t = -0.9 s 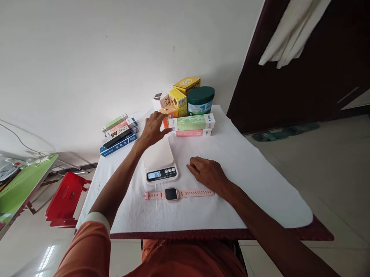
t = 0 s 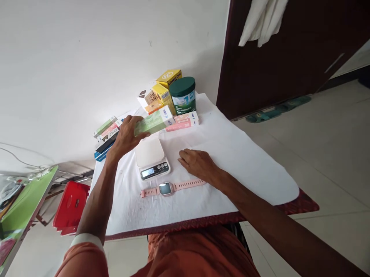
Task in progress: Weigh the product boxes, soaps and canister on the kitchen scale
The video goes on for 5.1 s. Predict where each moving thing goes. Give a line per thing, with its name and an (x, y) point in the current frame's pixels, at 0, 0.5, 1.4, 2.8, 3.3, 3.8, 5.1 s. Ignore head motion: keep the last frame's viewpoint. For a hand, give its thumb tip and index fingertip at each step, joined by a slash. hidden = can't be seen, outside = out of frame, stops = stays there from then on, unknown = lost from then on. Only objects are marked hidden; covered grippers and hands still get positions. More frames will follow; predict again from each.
long green and white box: (153, 122) (150, 150) (147, 152) (111, 124) (106, 126) stops
long pink and white box: (182, 122) (182, 122) (182, 122) (182, 122) (182, 121) (169, 118) (144, 151)
left hand: (150, 133)/(145, 121) (148, 159)/(144, 147) (139, 155)/(133, 145) (119, 127)/(112, 118) (179, 128)/(177, 117) (166, 126)/(162, 115) (122, 154)/(122, 150)
right hand: (180, 157)/(183, 161) (181, 158)/(184, 162) (184, 150)/(183, 153) stops

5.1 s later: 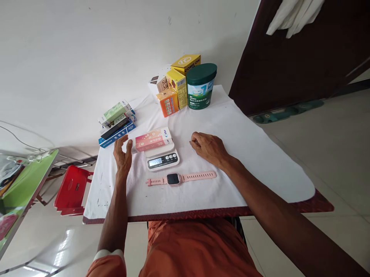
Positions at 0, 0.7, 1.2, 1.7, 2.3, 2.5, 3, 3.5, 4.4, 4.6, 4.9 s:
long pink and white box: (153, 140) (155, 140) (120, 124) (117, 117) (112, 120) stops
orange soap pack: (168, 103) (168, 103) (168, 103) (168, 103) (168, 103) (170, 102) (166, 107) (149, 124) (151, 136) stops
left hand: (130, 140)/(129, 136) (151, 147)/(148, 134) (120, 132)/(115, 123) (119, 125)/(114, 116) (172, 104)/(165, 91) (172, 105)/(166, 92) (166, 108)/(158, 99) (151, 126)/(142, 113) (132, 129)/(128, 120) (138, 133)/(136, 126) (155, 140)/(145, 123)

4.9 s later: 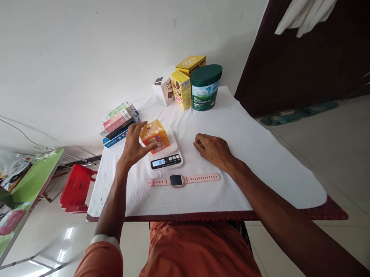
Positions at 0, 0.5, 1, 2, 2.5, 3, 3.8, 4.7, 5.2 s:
orange soap pack: (155, 136) (125, 139) (116, 142) (111, 141) stops
white Super Meal box: (164, 89) (164, 89) (164, 89) (165, 88) (165, 87) (159, 91) (154, 126) stops
left hand: (159, 141)/(149, 123) (127, 141)/(114, 132) (118, 142)/(108, 135) unknown
right hand: (197, 143)/(197, 146) (197, 143)/(198, 146) (197, 143)/(198, 147) (197, 142)/(196, 143) (198, 141)/(196, 142) (198, 142)/(196, 143) (197, 142)/(197, 145) (175, 131)/(180, 114) (161, 128)/(163, 121)

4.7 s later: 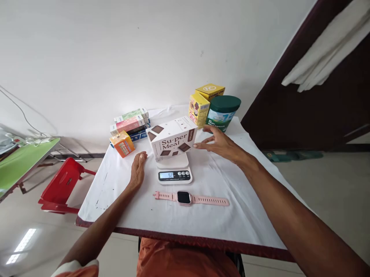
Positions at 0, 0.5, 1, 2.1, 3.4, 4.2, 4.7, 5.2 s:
white Super Meal box: (172, 138) (173, 136) hidden (152, 113) stops
yellow chocolate snack box: (199, 109) (199, 109) (199, 109) (190, 111) (167, 143) (161, 120) (139, 131) (139, 134)
left hand: (141, 154)/(146, 154) (137, 153)/(144, 154) (142, 152)/(148, 153) (144, 153)/(148, 154) (145, 156)/(149, 155) (146, 160)/(152, 162) (148, 161)/(155, 164) (149, 161)/(156, 165)
right hand: (193, 147)/(197, 131) (179, 140)/(180, 133) unknown

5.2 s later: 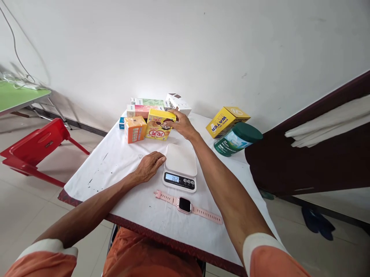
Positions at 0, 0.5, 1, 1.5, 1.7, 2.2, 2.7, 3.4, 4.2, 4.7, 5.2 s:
green canister: (238, 139) (238, 139) (236, 138) (244, 137) (239, 134) (193, 144) (192, 144) (195, 144) (158, 136) (156, 132) (153, 132)
left hand: (164, 157)/(165, 162) (165, 157)/(164, 164) (165, 155)/(164, 156) (165, 157)/(167, 157) (165, 156)/(166, 157) (164, 155)/(165, 156) (164, 155)/(164, 155) (212, 154)/(196, 114) (167, 140)/(154, 117) (163, 143)/(143, 114) (156, 150)/(142, 136)
right hand: (162, 123)/(164, 115) (164, 129)/(173, 108) (229, 132)/(259, 125) (238, 133)/(270, 125) (236, 133)/(265, 118) (188, 146)/(208, 126) (229, 161)/(222, 156) (223, 167)/(217, 168) (217, 168)/(213, 168) (227, 135)/(243, 135) unknown

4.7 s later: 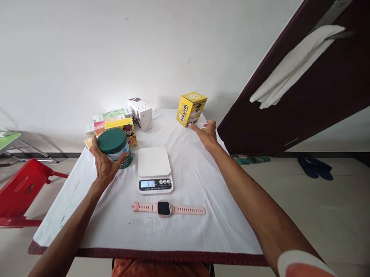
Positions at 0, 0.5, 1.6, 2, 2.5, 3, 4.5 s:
yellow WATER box: (191, 109) hidden (155, 148) stops
left hand: (127, 155)/(95, 136) (126, 163)/(110, 154) (125, 167)/(107, 152) (125, 171)/(108, 155) (122, 197)/(105, 173) (170, 158)/(135, 130) (99, 169)/(50, 163)

